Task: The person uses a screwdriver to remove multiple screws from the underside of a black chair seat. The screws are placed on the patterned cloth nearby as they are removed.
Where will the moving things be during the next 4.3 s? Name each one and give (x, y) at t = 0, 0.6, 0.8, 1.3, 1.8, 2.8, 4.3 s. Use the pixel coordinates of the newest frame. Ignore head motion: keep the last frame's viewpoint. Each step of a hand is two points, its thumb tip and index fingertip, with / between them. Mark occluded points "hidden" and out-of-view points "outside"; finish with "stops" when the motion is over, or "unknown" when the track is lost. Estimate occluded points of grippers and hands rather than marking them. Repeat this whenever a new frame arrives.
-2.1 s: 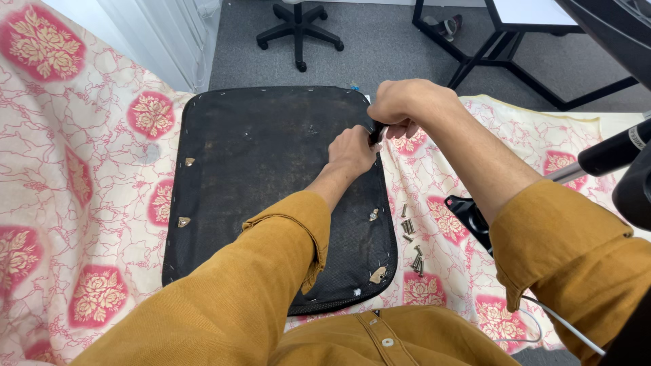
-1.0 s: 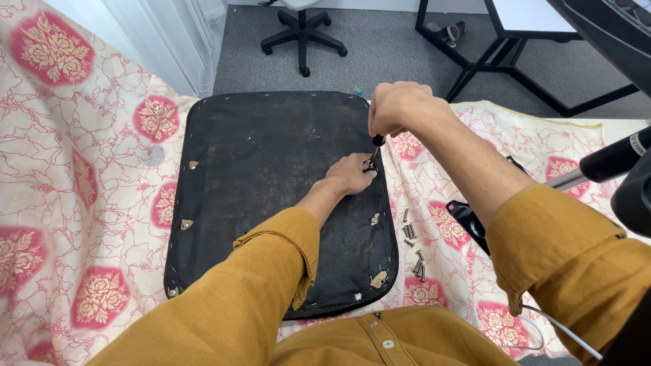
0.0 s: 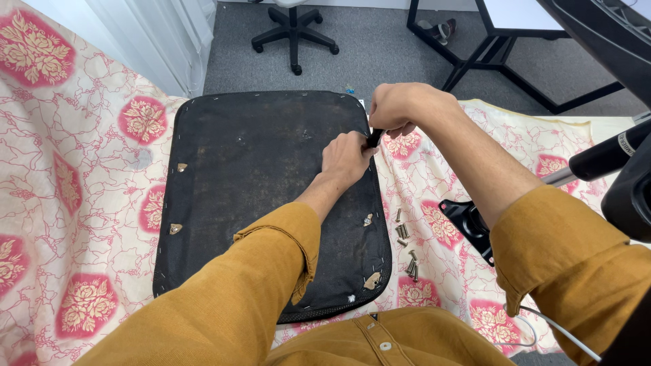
right hand: (382, 122)/(379, 122) (372, 119)/(370, 123) (366, 122)/(372, 120) (373, 110)/(372, 112) (370, 106)/(389, 130) (368, 109)/(394, 134) (377, 119)/(376, 125)

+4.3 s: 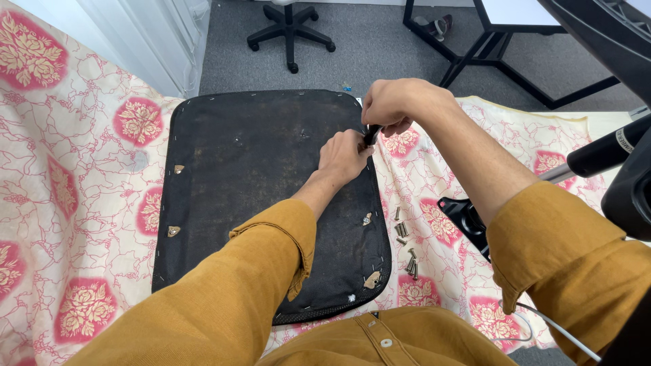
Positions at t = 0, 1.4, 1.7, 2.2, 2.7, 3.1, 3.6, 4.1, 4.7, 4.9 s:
left hand: (372, 148)/(363, 148) (361, 195)/(358, 160) (362, 199)/(356, 162) (363, 199)/(356, 162) (361, 196)/(357, 163) (362, 197)/(359, 162) (367, 203)/(358, 162) stops
right hand: (375, 117)/(374, 123) (376, 116)/(371, 119) (356, 107)/(361, 116) (365, 122)/(356, 118) (372, 115)/(379, 126) (374, 114)/(371, 109) (367, 99)/(366, 104) (372, 110)/(366, 98) (362, 91)/(367, 97) (371, 83)/(390, 118)

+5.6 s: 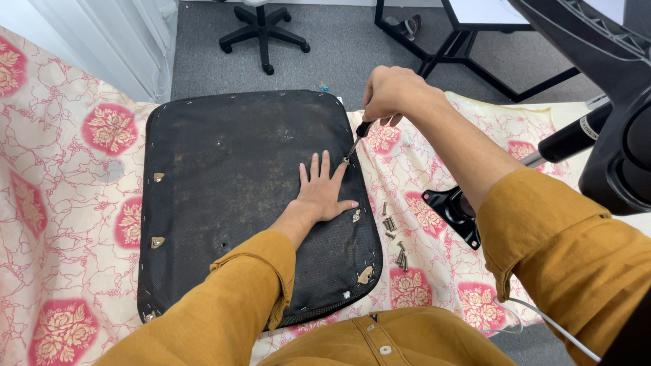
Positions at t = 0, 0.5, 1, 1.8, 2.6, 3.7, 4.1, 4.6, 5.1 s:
left hand: (355, 206)/(342, 163) (371, 183)/(352, 158) (365, 182)/(352, 161) (360, 156)/(347, 157) (358, 143)/(346, 145) (355, 149)/(349, 149) (357, 149)/(352, 149) stops
right hand: (370, 118)/(374, 114) (355, 110)/(359, 97) (341, 96)/(364, 109) (370, 121)/(363, 127) (352, 106)/(368, 128) (362, 115)/(373, 131) (372, 114)/(357, 113) (369, 110)/(372, 122) (355, 100)/(370, 123)

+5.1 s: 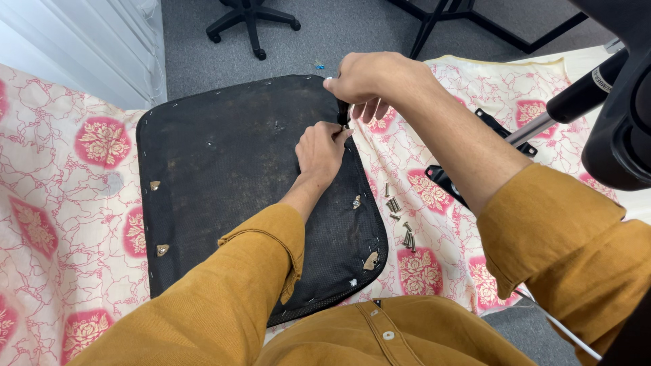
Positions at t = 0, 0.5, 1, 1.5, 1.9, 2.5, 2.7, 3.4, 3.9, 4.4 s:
right hand: (335, 81)/(354, 103) (345, 85)/(346, 91) (338, 86)/(355, 96) (354, 97)/(340, 101) (346, 91)/(352, 92) (326, 91)/(340, 82) (329, 84)/(362, 104) (325, 96)/(341, 96) (354, 97)/(355, 99) (345, 83)/(369, 107)

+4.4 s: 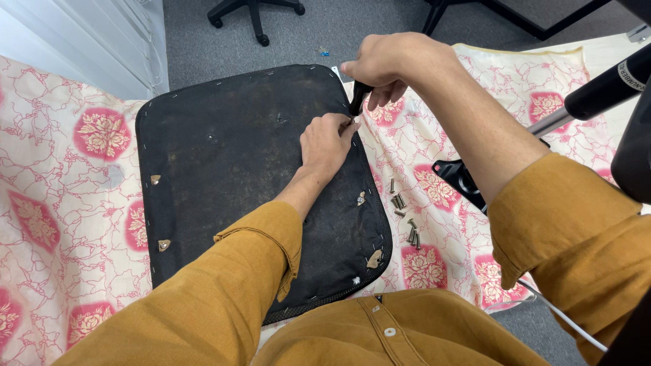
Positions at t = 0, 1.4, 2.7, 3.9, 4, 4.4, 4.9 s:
black-handled screwdriver: (358, 100) (349, 109) (345, 101) (342, 95) (342, 94) (342, 101) (343, 104)
right hand: (348, 67)/(373, 92) (369, 91)/(344, 110) (357, 81)/(352, 84) (331, 81)/(351, 64) (328, 77)/(351, 53) (340, 82)/(336, 77) (332, 75)/(333, 74)

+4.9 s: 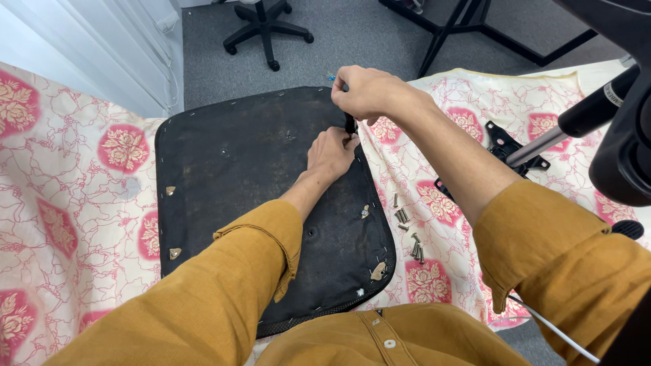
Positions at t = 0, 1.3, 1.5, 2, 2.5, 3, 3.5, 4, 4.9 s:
left hand: (357, 139)/(350, 142) (356, 140)/(348, 144) (355, 139)/(346, 140) (360, 135)/(350, 142) (361, 145)/(351, 139) (360, 140)/(349, 134) (367, 129)/(360, 122) (362, 123)/(353, 119) (363, 123)/(347, 123)
right hand: (341, 95)/(342, 94) (335, 91)/(336, 78) (328, 91)/(333, 86) (332, 91)/(340, 87) (338, 98)/(341, 96) (345, 93)/(351, 98) (363, 111)/(353, 100) (344, 88)/(362, 88) (341, 99)/(359, 81)

